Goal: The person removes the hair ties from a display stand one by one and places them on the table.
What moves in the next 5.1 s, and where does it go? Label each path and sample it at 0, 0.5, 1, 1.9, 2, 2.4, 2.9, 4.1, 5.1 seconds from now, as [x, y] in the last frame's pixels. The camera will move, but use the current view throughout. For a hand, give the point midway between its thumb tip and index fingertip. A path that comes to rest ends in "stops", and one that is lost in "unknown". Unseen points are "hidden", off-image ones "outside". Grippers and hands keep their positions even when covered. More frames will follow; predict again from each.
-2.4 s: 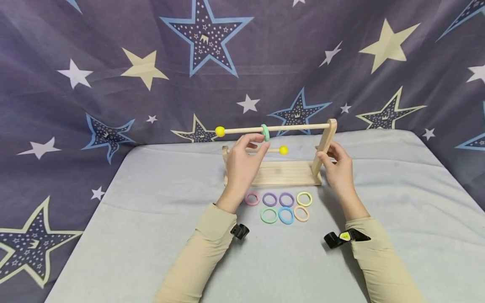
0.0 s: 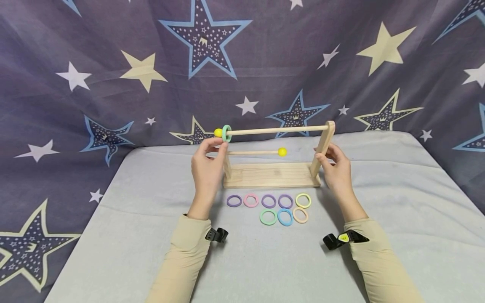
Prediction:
mint green hair tie: [227, 133] [219, 133] [213, 134] [215, 147] [218, 150] [226, 160] [233, 170] [249, 203] [252, 214]
left hand: [220, 142] [214, 141] [209, 142] [209, 155] [211, 158] [217, 166] [223, 176] [238, 206] [240, 215]

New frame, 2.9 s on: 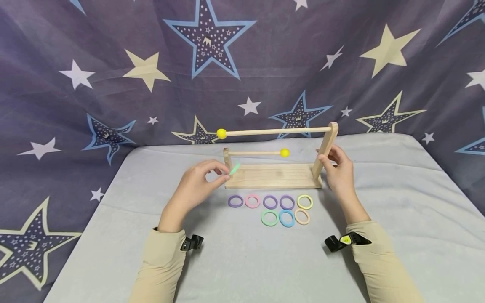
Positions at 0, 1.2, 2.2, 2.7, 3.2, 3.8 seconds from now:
mint green hair tie: [235, 170] [250, 204] [253, 214] stops
left hand: [225, 176] [239, 206] [242, 216] [243, 218] [242, 213] unknown

